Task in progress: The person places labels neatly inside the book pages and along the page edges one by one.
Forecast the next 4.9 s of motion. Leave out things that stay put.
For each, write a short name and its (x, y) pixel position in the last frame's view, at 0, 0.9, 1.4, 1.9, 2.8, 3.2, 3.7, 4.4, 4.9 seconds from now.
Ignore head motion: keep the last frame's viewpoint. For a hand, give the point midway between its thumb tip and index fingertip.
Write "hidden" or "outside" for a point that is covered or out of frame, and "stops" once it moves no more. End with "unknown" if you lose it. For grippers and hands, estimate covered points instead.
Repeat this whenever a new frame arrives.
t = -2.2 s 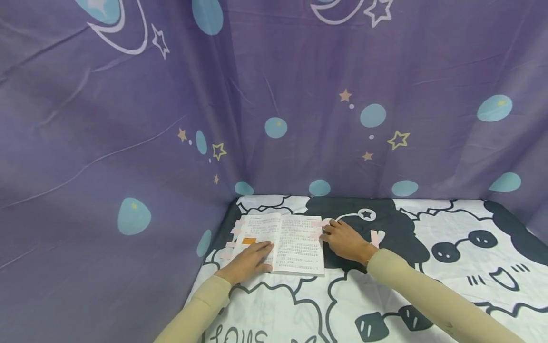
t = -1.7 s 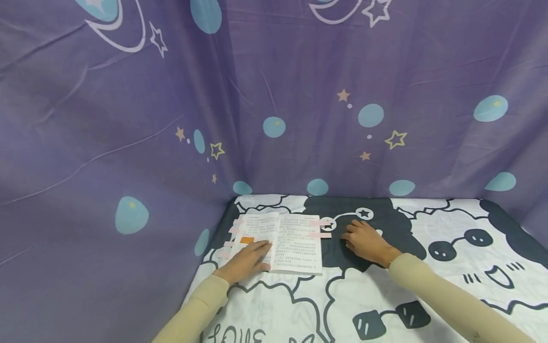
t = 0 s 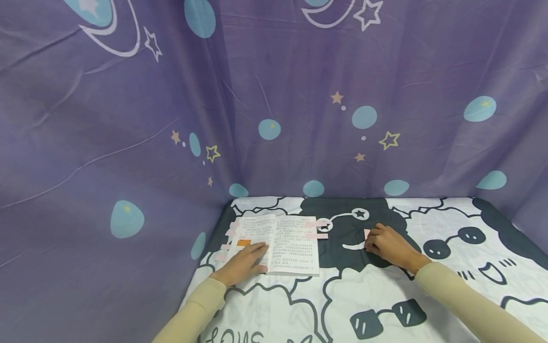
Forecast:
right hand: (361, 248) (360, 238) (358, 233) (361, 233) (361, 235) (361, 234) (362, 227) stops

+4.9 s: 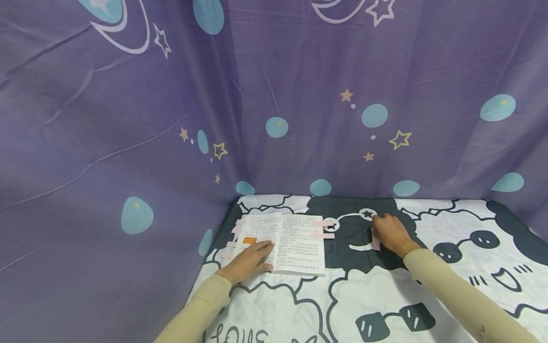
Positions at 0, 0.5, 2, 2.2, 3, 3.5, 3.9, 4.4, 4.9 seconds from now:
pink sticky label: hidden hidden (341, 235) (336, 238) (322, 241) (316, 246) stops
right hand: (371, 228) (365, 228) (337, 236) (333, 237) (318, 241) (311, 246) stops

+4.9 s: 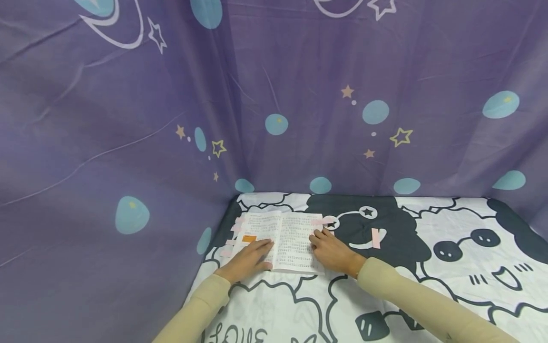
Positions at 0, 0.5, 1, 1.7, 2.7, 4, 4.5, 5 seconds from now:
pink sticky label: (313, 246) (314, 246) (321, 247) stops
right hand: (310, 248) (310, 250) (323, 246) (347, 244) (370, 249) (367, 231) stops

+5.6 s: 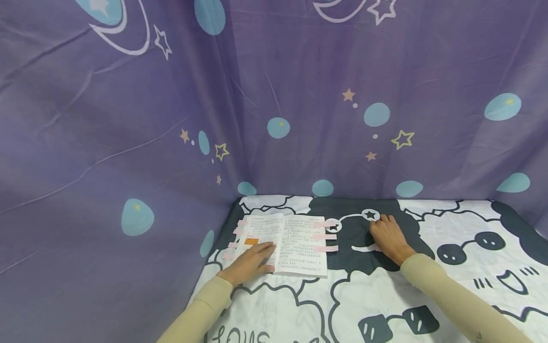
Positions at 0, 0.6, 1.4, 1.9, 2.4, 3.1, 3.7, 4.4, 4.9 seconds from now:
pink sticky label: hidden hidden hidden hidden (378, 230) (379, 230) (367, 233) (348, 240) (338, 246)
right hand: (371, 233) (372, 230) (373, 230) (374, 230) (375, 230) (375, 229) (360, 233) (343, 240) (334, 245)

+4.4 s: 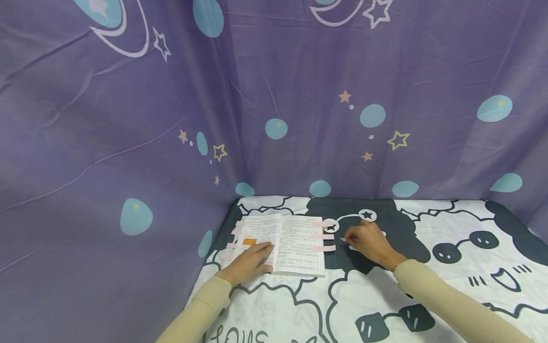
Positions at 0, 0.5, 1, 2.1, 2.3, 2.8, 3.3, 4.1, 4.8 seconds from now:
pink sticky label: (345, 239) (335, 245) (324, 252) (318, 258) (317, 259) (315, 260) (315, 260) (327, 260) (327, 260)
right hand: (341, 240) (331, 245) (319, 250) (312, 259) (311, 261) (311, 262) (314, 264) (338, 252) (367, 251)

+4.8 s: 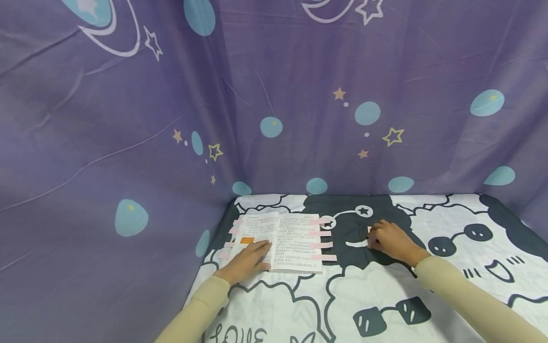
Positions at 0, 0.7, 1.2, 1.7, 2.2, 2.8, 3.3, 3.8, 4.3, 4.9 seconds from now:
pink sticky label: (322, 245) (322, 245) (323, 247) (304, 237) hidden hidden hidden hidden hidden hidden
pink sticky label: (325, 257) (325, 257) (323, 259) (294, 245) hidden hidden hidden hidden hidden hidden
left hand: (264, 254) (279, 262) (275, 261) (269, 258) (265, 260) (266, 256) stops
right hand: (364, 247) (365, 240) (362, 235) (361, 233) (362, 232) (365, 231) stops

